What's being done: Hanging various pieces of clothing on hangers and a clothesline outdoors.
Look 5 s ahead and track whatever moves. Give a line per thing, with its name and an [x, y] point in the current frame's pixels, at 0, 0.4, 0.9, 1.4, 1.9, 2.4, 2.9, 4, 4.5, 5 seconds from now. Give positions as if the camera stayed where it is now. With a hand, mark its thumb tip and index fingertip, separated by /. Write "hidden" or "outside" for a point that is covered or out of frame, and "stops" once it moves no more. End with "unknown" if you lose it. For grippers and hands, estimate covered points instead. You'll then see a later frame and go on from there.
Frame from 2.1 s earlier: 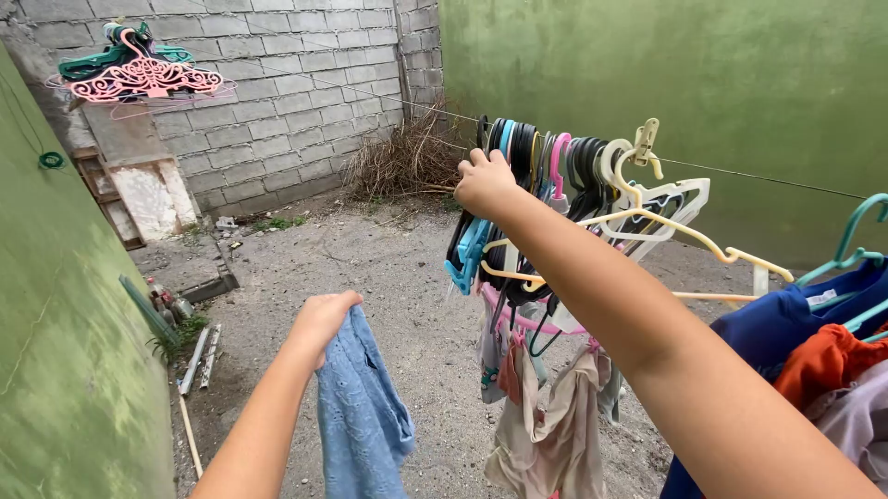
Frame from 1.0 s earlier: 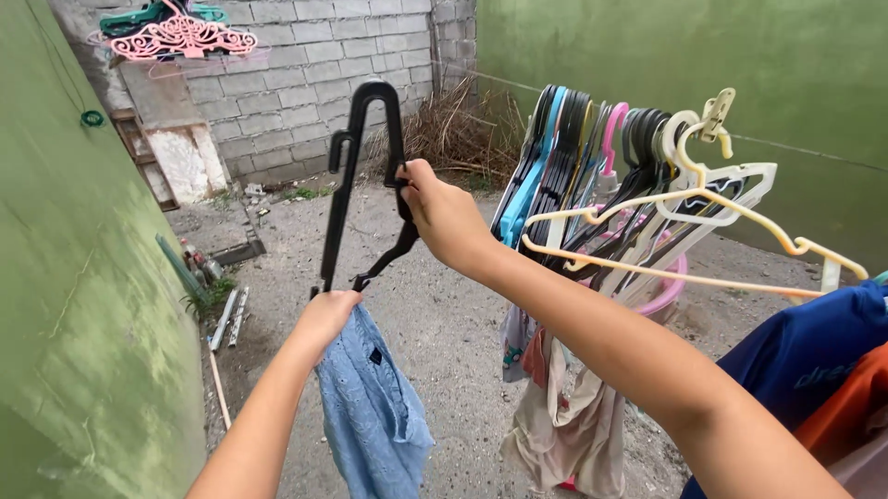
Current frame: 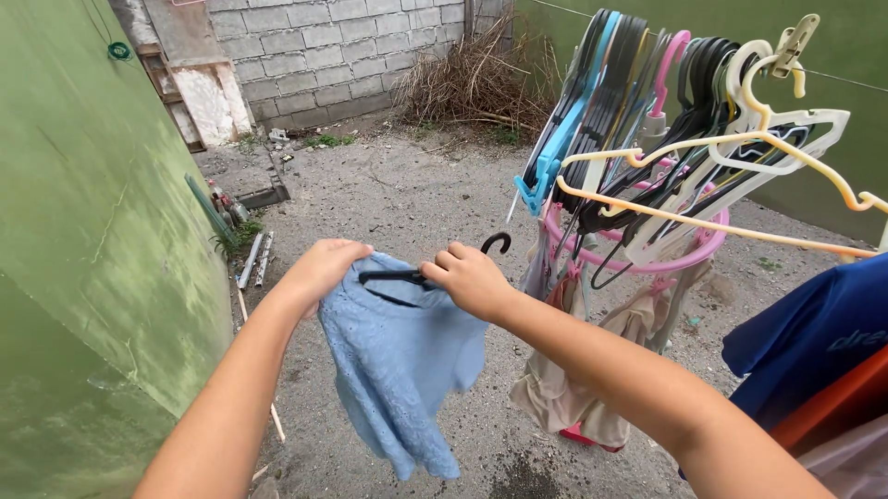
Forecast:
light blue shirt: [395, 358] [399, 374] [465, 415] [449, 422] [462, 427] [492, 417] [516, 454] [711, 399] [697, 376] [714, 391]
black plastic hanger: [437, 277] [456, 309] [478, 342] [483, 356] [467, 341] [508, 341] [573, 382] outside outside outside
pale yellow hanger: [735, 177] [735, 177] [735, 177] [735, 177] [735, 177] [735, 177] [735, 177] [735, 177] [717, 197] [717, 199]
left hand: [368, 249]/[376, 262] [381, 278]/[365, 291] [394, 345]/[387, 355] [421, 368]/[422, 351] [424, 355]/[416, 349] [448, 356]/[435, 344] [509, 387]/[503, 375] [764, 277]/[752, 268] [775, 280]/[763, 269] [800, 224]/[771, 235]
right hand: [444, 281]/[424, 268] [436, 313]/[414, 304] [442, 351]/[426, 343] [443, 359]/[437, 349] [495, 343]/[489, 333] [560, 344]/[578, 326] [668, 370]/[682, 366] [865, 294]/[866, 295] [849, 252]/[849, 222] [858, 208]/[864, 222]

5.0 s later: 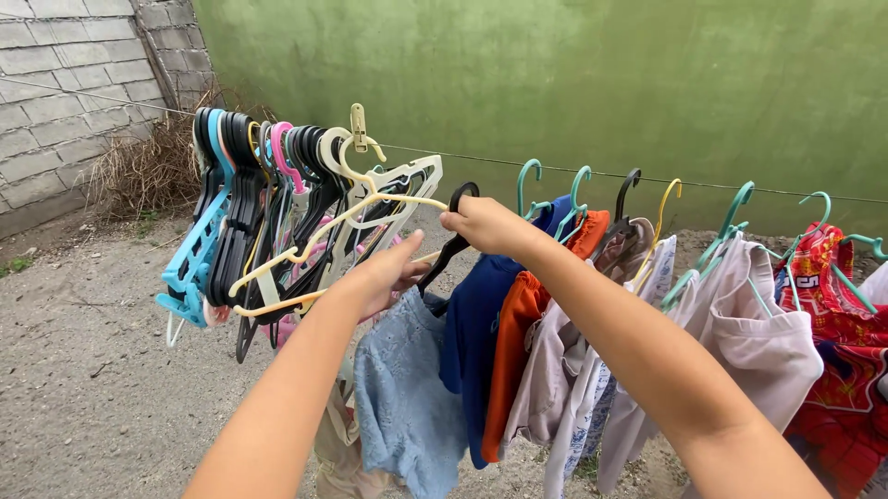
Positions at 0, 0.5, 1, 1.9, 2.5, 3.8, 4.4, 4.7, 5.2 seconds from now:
light blue shirt: [409, 395] [405, 351] [418, 331] [387, 316] [387, 316] [387, 316] [387, 316] [387, 316] [444, 373]
black plastic hanger: [452, 252] [451, 211] [449, 216] [473, 202] stops
bunch of assorted hangers: [271, 222] [271, 222] [271, 222] [264, 206] [164, 193] [61, 169] [49, 155] [128, 216] [128, 216]
pale yellow hanger: [358, 238] [350, 244] [348, 237] [325, 225] [232, 215] [158, 193] [138, 173] [149, 209] [149, 209]
pink round peg hanger with garments: [326, 333] [326, 333] [326, 333] [366, 259] [294, 288] [251, 284] [184, 306] stops
left hand: [424, 237]/[426, 247] [392, 241]/[395, 256] [402, 250]/[404, 265] [347, 141]/[374, 163] [229, 120]/[299, 155] [196, 101]/[239, 134] [302, 196]/[310, 206] [435, 275]/[425, 266] [431, 299]/[420, 262]
right hand: [441, 217]/[456, 224] [441, 174]/[443, 182] [434, 171]/[464, 173] [349, 106]/[341, 94] [256, 93]/[251, 79] [200, 104]/[194, 55] [280, 153]/[260, 130] [359, 195]/[346, 187] [504, 275]/[501, 269]

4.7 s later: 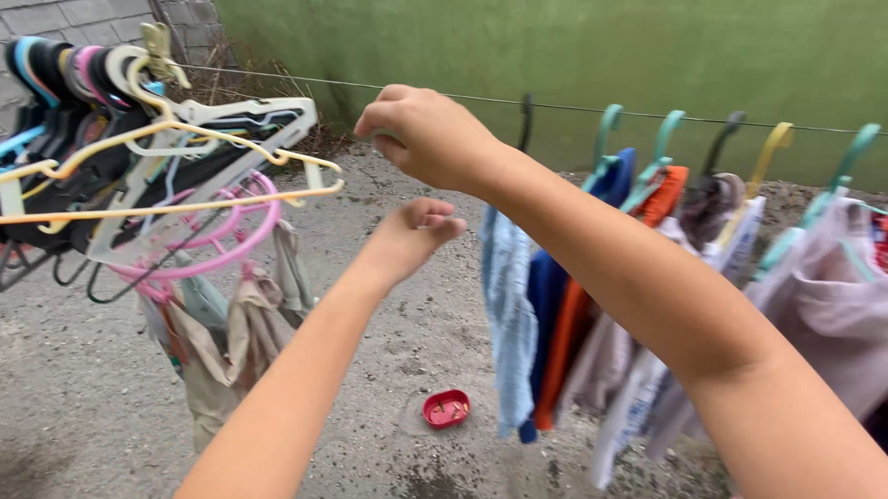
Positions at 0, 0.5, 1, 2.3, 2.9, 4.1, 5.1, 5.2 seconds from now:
light blue shirt: [509, 312] [462, 318] [441, 314] [406, 326] stops
left hand: [460, 226]/[448, 217] [456, 252]/[443, 213] [438, 250]/[430, 215] [474, 458]/[467, 454] outside outside outside outside
right hand: [377, 143]/[363, 135] [533, 224]/[530, 218] [538, 243]/[525, 217] outside outside outside outside outside

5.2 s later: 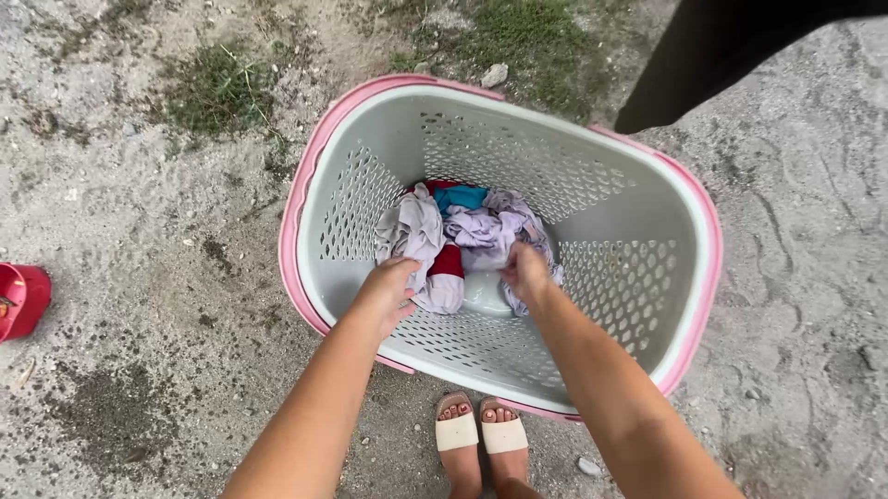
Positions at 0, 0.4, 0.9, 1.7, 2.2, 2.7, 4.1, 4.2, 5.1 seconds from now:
white shirt with pink and dark print: [497, 243] [493, 264] [542, 367] outside hidden hidden outside outside outside
left hand: [417, 264]/[416, 261] [447, 320]/[445, 305] [488, 391]/[475, 322] unknown

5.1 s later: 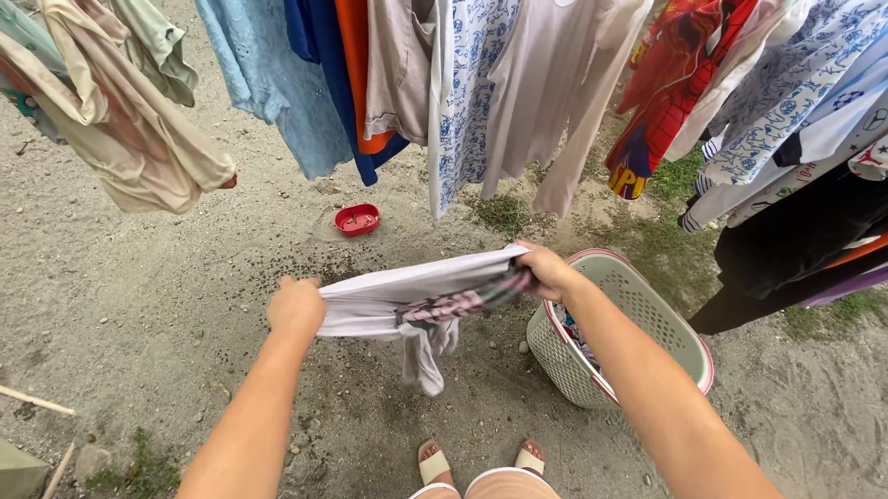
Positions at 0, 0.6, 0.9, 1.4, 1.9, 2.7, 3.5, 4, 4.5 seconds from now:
white shirt with pink and dark print: [423, 302] [436, 315] [426, 320] [432, 322] [434, 322] [445, 321] [444, 318] [419, 323] [405, 314]
left hand: [312, 302]/[320, 290] [390, 312]/[390, 301] [372, 290]/[374, 290] [406, 324]/[399, 296] [393, 296]/[402, 287] [405, 306]/[425, 286] [410, 299]/[416, 286] [404, 275]/[422, 270] [398, 286]/[399, 256]
right hand: [513, 260]/[502, 251] [507, 266]/[503, 266] [472, 288]/[476, 268] [474, 299]/[456, 284] [456, 308]/[458, 284] [475, 310]/[459, 289] [494, 288]/[460, 280] [464, 296]/[484, 275] [425, 325]/[427, 316]

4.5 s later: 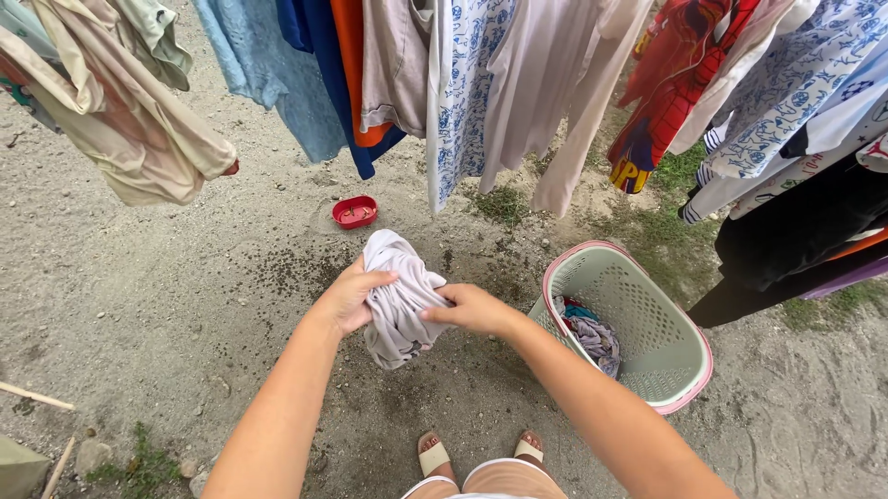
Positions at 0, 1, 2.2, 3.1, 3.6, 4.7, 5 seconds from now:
white shirt with pink and dark print: [402, 301] [438, 273] [434, 270] [411, 326] [420, 321] [407, 332] [419, 322]
left hand: [395, 272]/[396, 243] [435, 312]/[440, 323] [376, 230]/[413, 248] [425, 274]/[417, 284] [401, 296]/[386, 298] [403, 316]/[402, 297] [403, 296]/[403, 295]
right hand: [422, 312]/[424, 304] [443, 209]/[438, 174] [549, 237]/[558, 224] [435, 272]/[422, 286] [444, 289]/[445, 291] [448, 267]/[444, 266] [453, 277]/[455, 254]

